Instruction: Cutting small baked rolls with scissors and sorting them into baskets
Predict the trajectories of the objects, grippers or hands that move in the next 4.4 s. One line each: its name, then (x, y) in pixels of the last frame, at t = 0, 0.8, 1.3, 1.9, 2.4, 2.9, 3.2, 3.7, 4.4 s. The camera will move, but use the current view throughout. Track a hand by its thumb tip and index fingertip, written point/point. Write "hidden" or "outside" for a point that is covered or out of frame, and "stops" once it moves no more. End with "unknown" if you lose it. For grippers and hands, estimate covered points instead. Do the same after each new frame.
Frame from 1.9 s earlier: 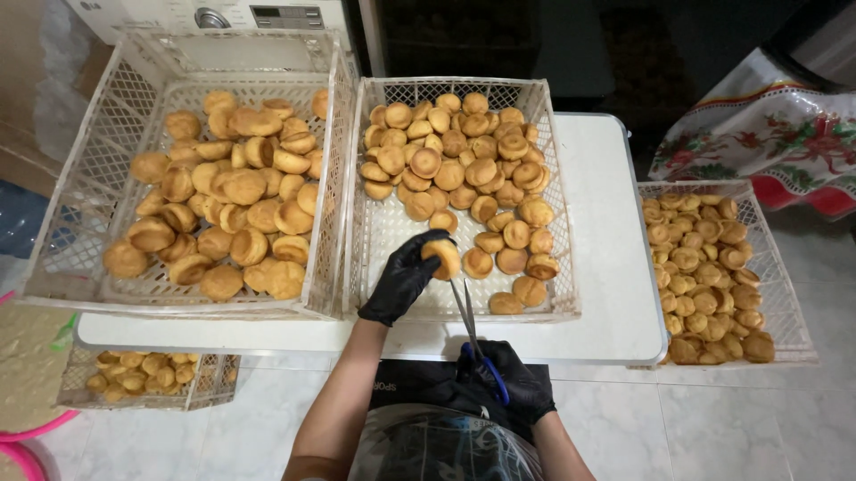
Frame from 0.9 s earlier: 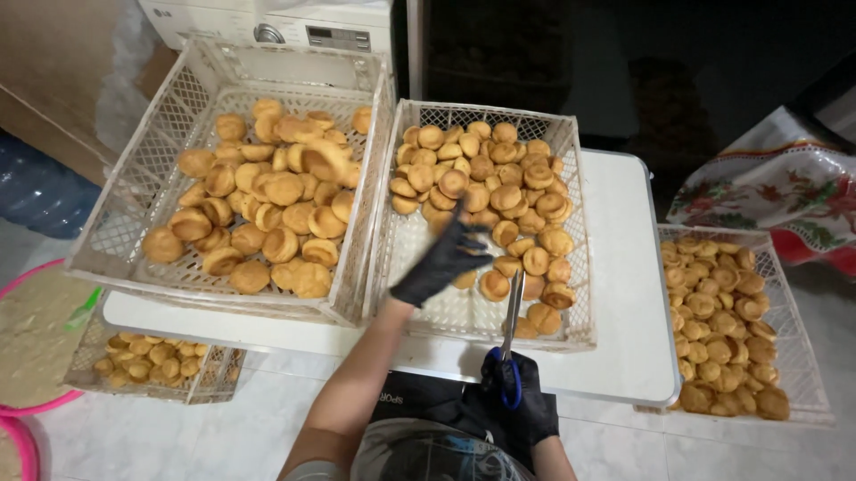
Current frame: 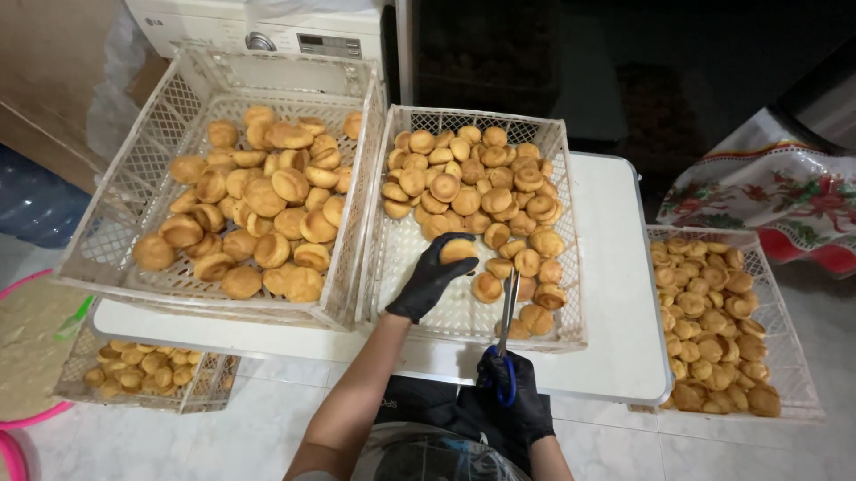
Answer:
blue-handled scissors: (503, 342) (478, 361) (477, 356) (505, 347) (510, 347) (507, 344) (517, 344) (499, 358) (486, 360)
golden baked roll: (457, 253) (453, 264) (473, 297) (296, 134) (207, 141) stops
golden baked roll: (487, 287) (487, 287) (487, 287) (487, 287) (499, 296) (493, 311) (503, 263) (462, 269) (464, 276)
left hand: (472, 257)/(473, 240) (449, 263)/(455, 239) (472, 299)/(486, 281) (498, 261)/(499, 226) (487, 307)/(499, 288) (486, 311)/(507, 291) (507, 274)/(500, 250) (456, 262)/(455, 236) (462, 274)/(463, 247)
right hand: (483, 359)/(491, 361) (477, 388)/(478, 367) (478, 368)/(471, 366) (497, 361)/(491, 364) (493, 361)/(491, 363) (489, 359)/(489, 362) (494, 360)/(499, 364) (493, 363)/(493, 376) (490, 390)/(492, 365)

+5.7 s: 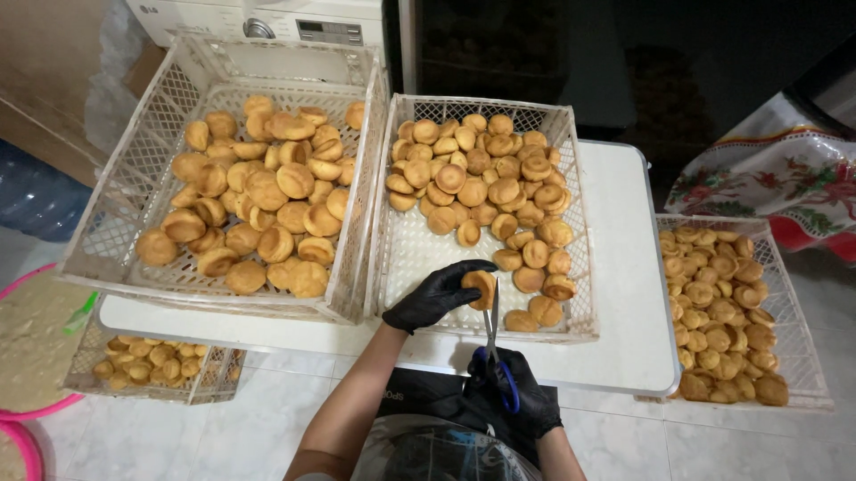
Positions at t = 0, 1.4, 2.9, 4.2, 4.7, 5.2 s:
blue-handled scissors: (491, 346) (513, 342) (522, 338) (498, 341) (495, 343) (565, 336)
golden baked roll: (479, 289) (418, 224) hidden hidden hidden hidden
golden baked roll: (520, 321) (520, 321) (469, 253) (476, 275) (474, 294) (206, 151)
left hand: (481, 293)/(493, 266) (440, 242)/(440, 210) (477, 260)/(474, 241) (479, 274)/(483, 255) (479, 296)/(488, 276) (538, 323)/(561, 302)
right hand: (492, 366)/(488, 353) (516, 356)/(507, 351) (510, 366)/(515, 360) (483, 355)/(490, 365) (496, 379)/(500, 374) (554, 353)/(543, 362)

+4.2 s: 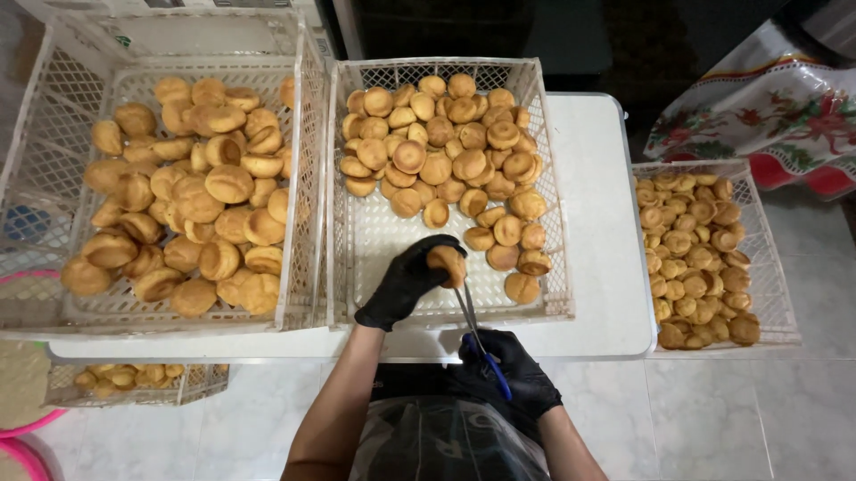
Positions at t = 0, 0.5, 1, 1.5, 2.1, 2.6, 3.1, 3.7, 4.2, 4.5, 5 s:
blue-handled scissors: (476, 338) (476, 331) (547, 315) (545, 312) (544, 309) (508, 315) (487, 320) (470, 335) (468, 330) (492, 327) (527, 326)
golden baked roll: (448, 265) (449, 283) (115, 161) (126, 146) stops
golden baked roll: (522, 287) (522, 287) (522, 287) (508, 273) (488, 251) (444, 242) (428, 235) (424, 239) (450, 273) (434, 259) (198, 228)
left hand: (449, 269)/(454, 243) (452, 291)/(461, 265) (519, 301)/(542, 278) (512, 292)/(521, 286) (499, 254)/(504, 223) (449, 251)/(444, 212) (421, 233)/(417, 201) (419, 239)/(417, 211) (448, 275)/(457, 249) (424, 260)/(434, 238) (516, 245)/(529, 195)
right hand: (461, 356)/(469, 364) (480, 367)/(483, 362) (537, 335)/(526, 341) (530, 333)/(525, 339) (527, 329)/(521, 334) (491, 338)/(492, 330) (474, 348)/(475, 340) (464, 368)/(461, 359) (456, 358)/(458, 357) (475, 348)/(482, 350) (521, 345)/(511, 357)

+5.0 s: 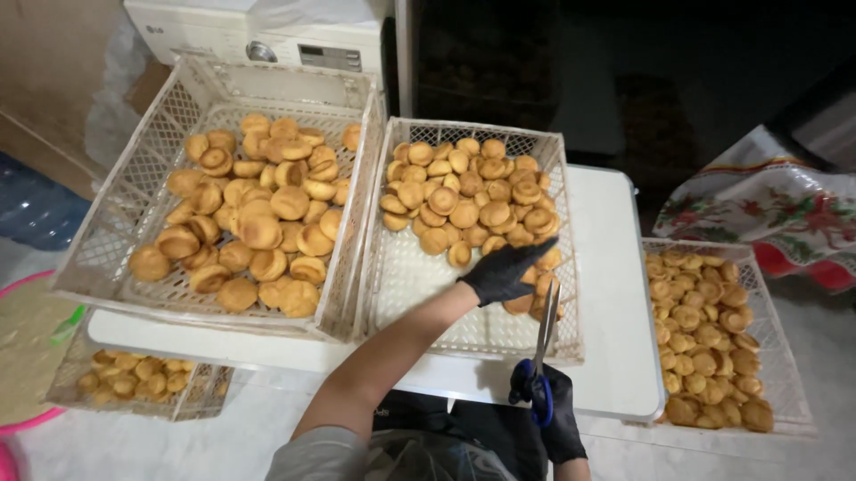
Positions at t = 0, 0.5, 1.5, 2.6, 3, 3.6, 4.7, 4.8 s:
blue-handled scissors: (539, 358) (554, 366) (502, 359) (522, 355) (530, 351) (532, 350) (496, 358) (496, 358)
golden baked roll: (547, 257) (532, 268) (473, 264) (448, 249) (306, 175) (332, 122) stops
golden baked roll: (497, 273) (497, 273) (497, 273) (497, 273) (500, 277) (503, 282) (471, 261) (473, 259)
left hand: (533, 286)/(549, 242) (539, 289)/(536, 251) (470, 263)/(470, 235) (441, 232)/(462, 225) (520, 307)/(535, 285) (505, 309)/(501, 292) (478, 287)/(467, 242) (479, 287)/(467, 243)
right hand: (533, 373)/(521, 388) (546, 377)/(532, 390) (491, 373)/(489, 382) (510, 365)/(507, 376) (520, 366)/(509, 378) (528, 356)/(509, 368) (486, 373)/(485, 382) (487, 378)/(487, 377)

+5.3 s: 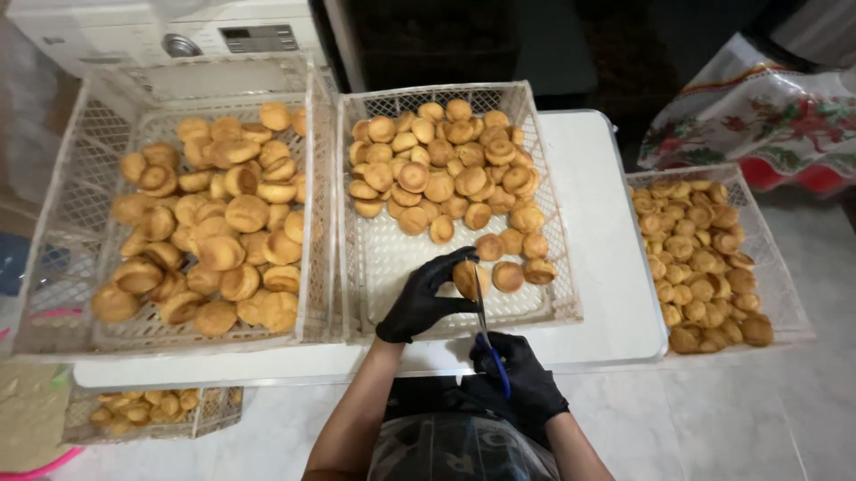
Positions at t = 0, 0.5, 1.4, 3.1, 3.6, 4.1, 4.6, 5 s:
blue-handled scissors: (484, 334) (509, 323) (537, 324) (499, 332) (495, 331) (531, 320) (544, 309) (546, 311)
golden baked roll: (469, 278) (420, 226) (263, 156) stops
golden baked roll: (507, 277) (507, 277) (511, 293) (476, 270) (477, 280) (255, 185) (215, 236) (215, 236)
dark-centered baked roll: (539, 270) (539, 270) (539, 270) (539, 270) (539, 270) (539, 270) (528, 268) (519, 267)
left hand: (479, 308)/(470, 247) (403, 250)/(414, 210) (514, 292)/(519, 279) (482, 295)/(471, 246) (481, 311)/(465, 237) (461, 227)/(438, 168) (554, 283)/(546, 240) (551, 276)/(555, 233)
right hand: (471, 367)/(475, 360) (492, 349)/(497, 339) (525, 331)/(518, 355) (553, 441)/(531, 438) (484, 341)/(488, 354) (525, 327)/(513, 357) (521, 316)/(524, 324) (523, 316)/(528, 327)

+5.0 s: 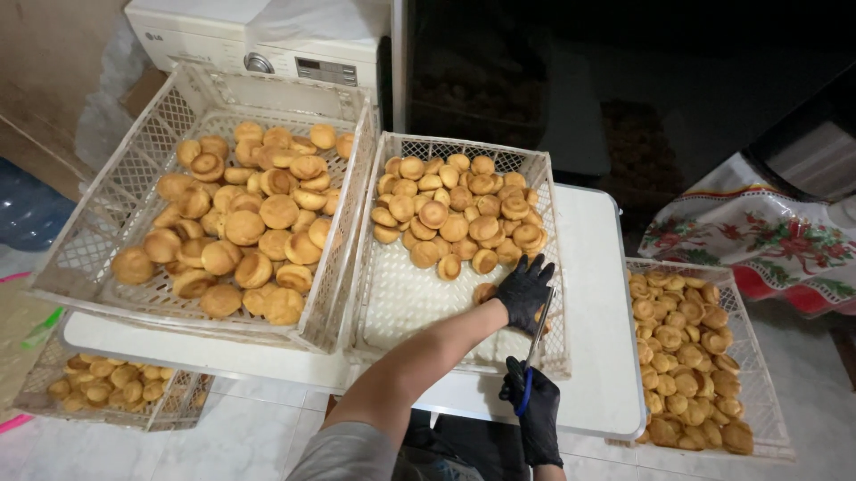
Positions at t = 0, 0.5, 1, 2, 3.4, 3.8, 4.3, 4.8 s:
blue-handled scissors: (530, 361) (527, 360) (509, 371) (465, 367) (456, 369) (464, 371) (481, 379) (478, 371)
dark-centered baked roll: (510, 316) (503, 315) (455, 279) (435, 279) (452, 310) (437, 305) (311, 172) (331, 149)
golden baked roll: (484, 294) (484, 294) (484, 294) (484, 294) (484, 294) (451, 293) (421, 293) (440, 300)
left hand: (539, 331)/(549, 292) (502, 327)/(508, 306) (471, 292)/(466, 279) (443, 301)/(429, 261) (450, 338)/(452, 287) (431, 314)/(439, 283) (419, 339)/(426, 303) (440, 304)/(443, 280)
right hand: (507, 362)/(510, 374) (506, 366)/(507, 371) (488, 375)/(490, 380) (461, 376)/(455, 377) (439, 401)/(441, 392) (449, 385)/(459, 390) (467, 401)/(471, 404) (464, 392)/(468, 392)

